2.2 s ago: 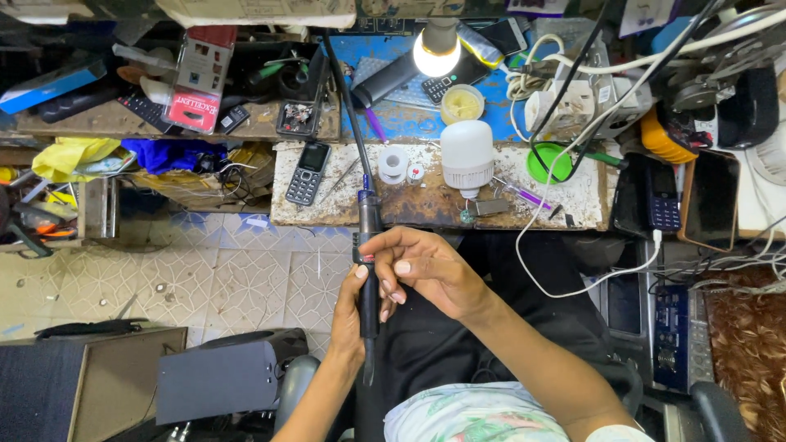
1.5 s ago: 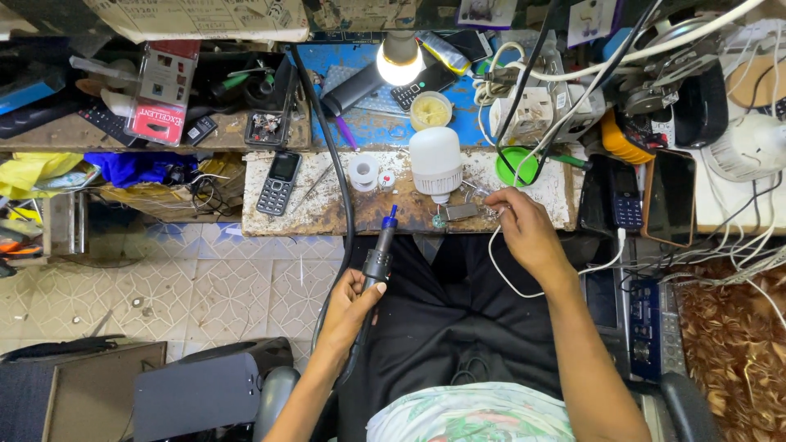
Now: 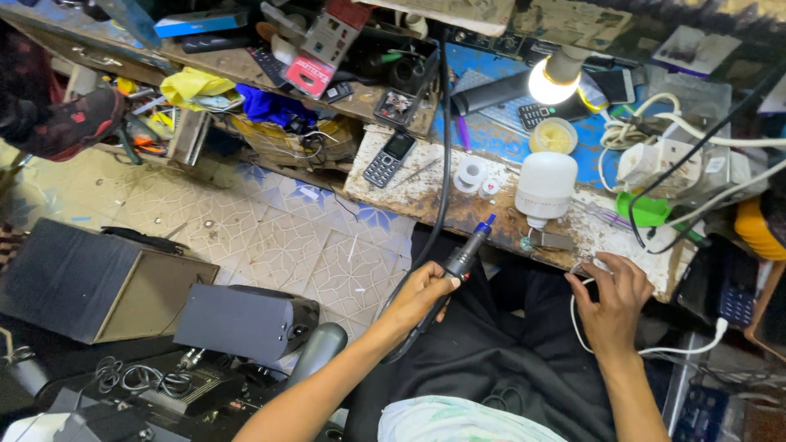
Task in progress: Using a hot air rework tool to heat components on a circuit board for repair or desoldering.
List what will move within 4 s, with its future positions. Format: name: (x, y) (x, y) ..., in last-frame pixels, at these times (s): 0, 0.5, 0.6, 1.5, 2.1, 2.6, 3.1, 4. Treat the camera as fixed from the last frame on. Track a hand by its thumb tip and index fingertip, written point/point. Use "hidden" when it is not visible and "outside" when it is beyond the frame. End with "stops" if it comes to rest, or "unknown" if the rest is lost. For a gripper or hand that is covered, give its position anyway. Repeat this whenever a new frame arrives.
small purple-handled metal blade: (582, 268) (577, 267) (579, 265) (518, 277) (493, 237) (490, 234) stops
left hand: (457, 281)/(443, 284) (458, 278)/(452, 284) (457, 277)/(452, 284) (452, 271)/(449, 279) stops
right hand: (570, 276)/(585, 267) (572, 270)/(578, 267) (572, 268)/(577, 268) (514, 278)/(520, 278) (498, 235)/(494, 232) (493, 234)/(492, 231) stops

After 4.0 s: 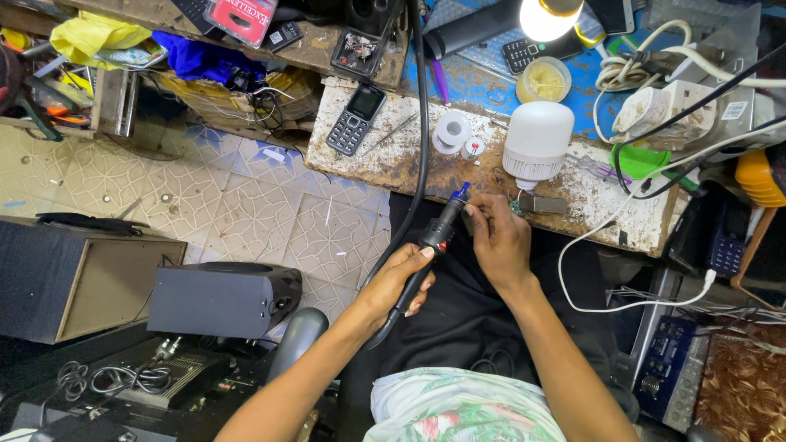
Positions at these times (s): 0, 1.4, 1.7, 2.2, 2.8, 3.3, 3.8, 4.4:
left hand: (430, 248)/(430, 260) (439, 259)/(434, 261) (440, 260)/(433, 260) (442, 262)/(434, 261) (442, 264)/(434, 261) (441, 263)/(433, 261) (439, 256)/(435, 262) (437, 256)/(424, 266)
right hand: (471, 207)/(473, 204) (473, 208)/(475, 206) (472, 211)/(473, 210) (469, 211)/(472, 210) (475, 200)/(477, 201) (477, 203)/(482, 203) (473, 208)/(475, 209) (673, 133)/(674, 145)

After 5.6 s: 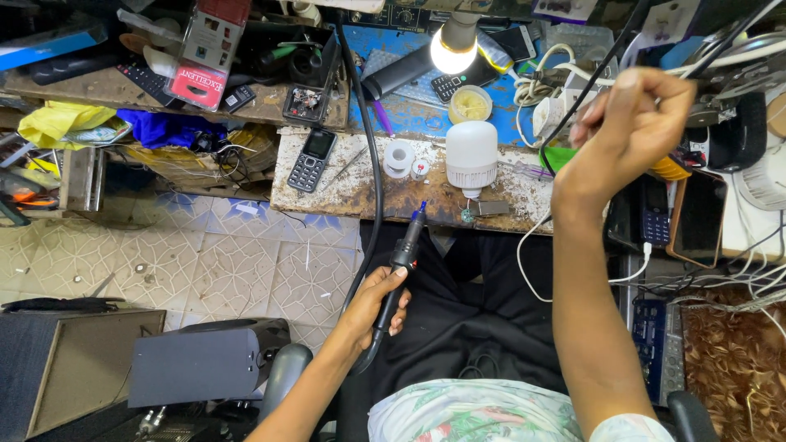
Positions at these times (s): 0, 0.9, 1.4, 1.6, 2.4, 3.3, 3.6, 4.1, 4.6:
left hand: (404, 270)/(396, 281) (398, 266)/(400, 277) (398, 266)/(401, 277) (399, 266)/(401, 277) (397, 266)/(401, 277) (390, 265)/(405, 275) (387, 264)/(406, 277) stops
right hand: (628, 74)/(631, 87) (424, 227)/(429, 225) (423, 227)/(426, 227) (430, 223)/(433, 225) (432, 222)/(432, 220) (435, 220)/(432, 215) stops

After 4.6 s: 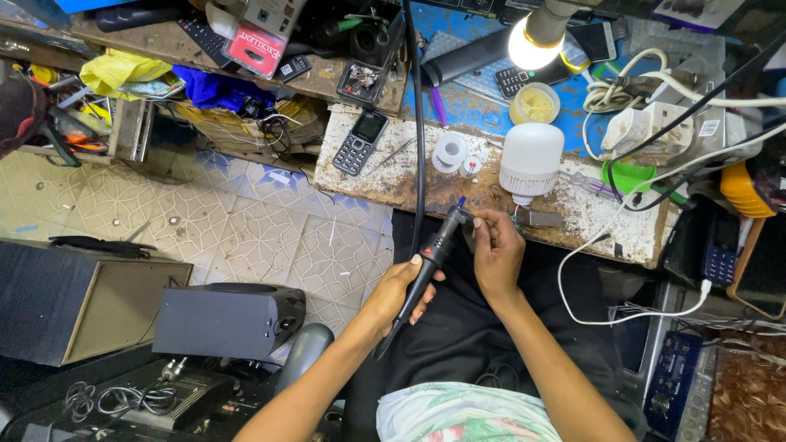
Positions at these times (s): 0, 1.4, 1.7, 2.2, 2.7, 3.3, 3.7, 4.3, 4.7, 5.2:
left hand: (419, 259)/(441, 276) (418, 258)/(440, 275) (420, 259)/(440, 274) (422, 261)/(440, 272) (432, 265)/(438, 277) (437, 266)/(438, 276) (438, 267)/(437, 275) (442, 268)/(435, 274) (445, 272)/(432, 273) (446, 274)/(431, 271)

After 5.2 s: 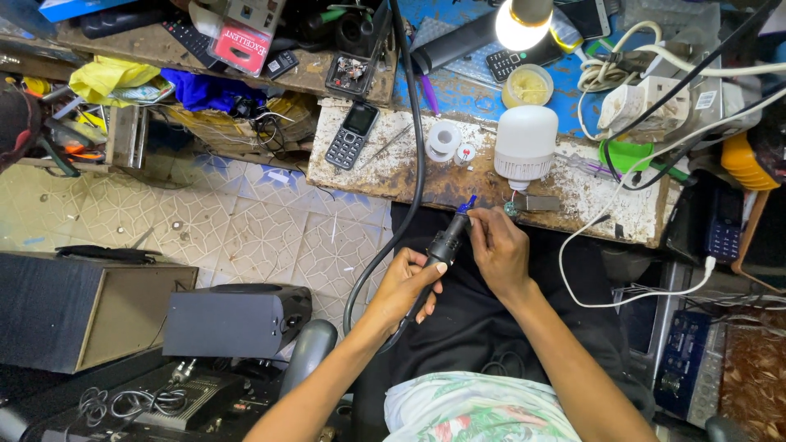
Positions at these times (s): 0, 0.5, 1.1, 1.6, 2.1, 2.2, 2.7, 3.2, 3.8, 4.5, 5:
left hand: (444, 264)/(430, 262) (444, 266)/(430, 262) (444, 266)/(430, 261) (432, 260)/(431, 262) stops
right hand: (474, 217)/(468, 213) (482, 211)/(476, 207) (476, 217)/(470, 213) (483, 218)/(478, 212) (482, 225)/(479, 224) (481, 227)/(479, 226) (484, 226)/(479, 223) stops

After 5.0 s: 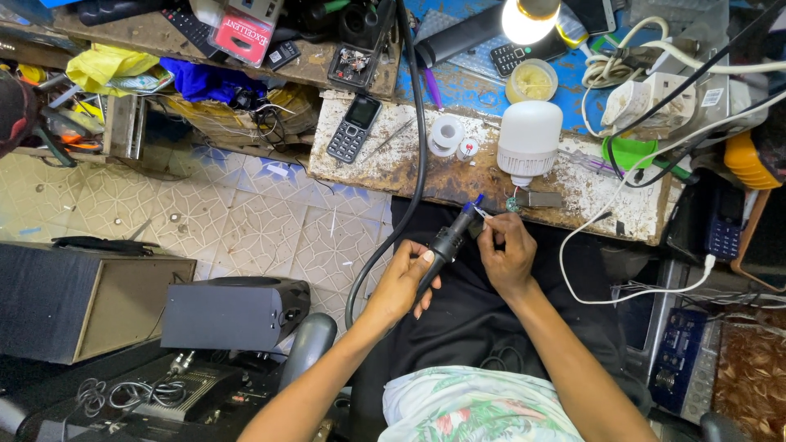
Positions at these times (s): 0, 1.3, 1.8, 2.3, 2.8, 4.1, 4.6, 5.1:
small purple-handled metal blade: (483, 214) (521, 196) outside outside outside hidden (552, 208) (486, 214)
right hand: (491, 220)/(487, 219) (518, 201)/(517, 198) outside outside outside unknown

